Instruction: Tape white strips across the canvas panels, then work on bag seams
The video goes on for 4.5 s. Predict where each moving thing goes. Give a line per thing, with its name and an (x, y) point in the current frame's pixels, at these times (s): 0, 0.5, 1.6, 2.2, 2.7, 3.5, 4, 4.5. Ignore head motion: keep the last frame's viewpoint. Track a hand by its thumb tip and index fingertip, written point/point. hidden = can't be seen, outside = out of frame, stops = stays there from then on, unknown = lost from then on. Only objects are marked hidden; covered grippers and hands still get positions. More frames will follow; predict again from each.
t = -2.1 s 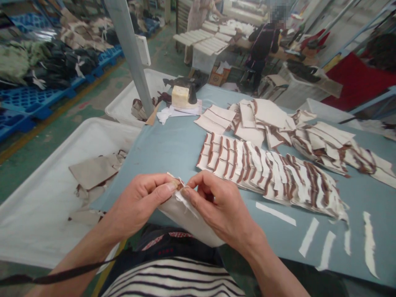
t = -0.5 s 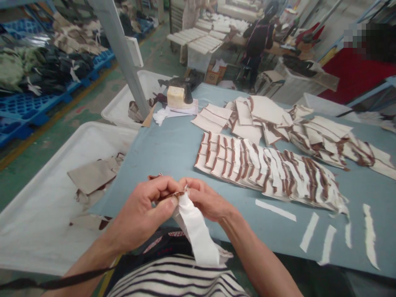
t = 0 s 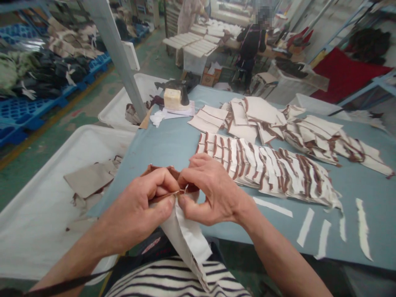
cream canvas bag with brown lining: (183, 223) (177, 227) (174, 234) (179, 240) (177, 267) (176, 257) (172, 238) (174, 226)
left hand: (175, 199)/(172, 203) (166, 198)/(168, 198) (170, 206)/(165, 219) (181, 218)/(157, 233) (179, 266)/(150, 280) (180, 294)/outside (152, 256)/(115, 266) unknown
right hand: (182, 200)/(185, 197) (177, 200)/(180, 202) (182, 218)/(185, 220) (176, 220)/(181, 227) (182, 269)/(191, 283) outside/(187, 270) (194, 224)/(191, 203) (178, 207)/(192, 204)

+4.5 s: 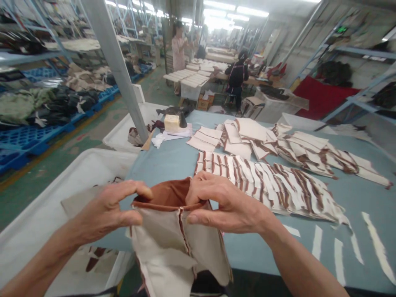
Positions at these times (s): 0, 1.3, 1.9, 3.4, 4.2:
cream canvas bag with brown lining: (178, 239) (171, 241) (161, 249) (155, 253) (152, 260)
right hand: (181, 221)/(193, 219) (176, 204)/(180, 208) (172, 216)/(177, 219) (164, 214)/(176, 216) (171, 213)/(171, 222)

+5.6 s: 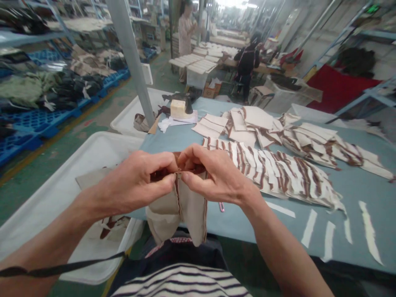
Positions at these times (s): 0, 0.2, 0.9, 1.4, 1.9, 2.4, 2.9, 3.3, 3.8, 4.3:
cream canvas bag with brown lining: (178, 205) (183, 207) (190, 221) (188, 217) (182, 212) (178, 198) (183, 206) (192, 197) (190, 204) (194, 206)
left hand: (171, 174)/(167, 184) (176, 168)/(180, 175) unknown
right hand: (186, 175)/(182, 173) (192, 178)/(194, 180) (193, 191)/(201, 194) (195, 188)/(201, 191) (192, 183)/(194, 187) (188, 176)/(186, 183) (195, 175)/(210, 175) (186, 179)/(201, 179) (191, 182)/(202, 183) (196, 178)/(202, 183)

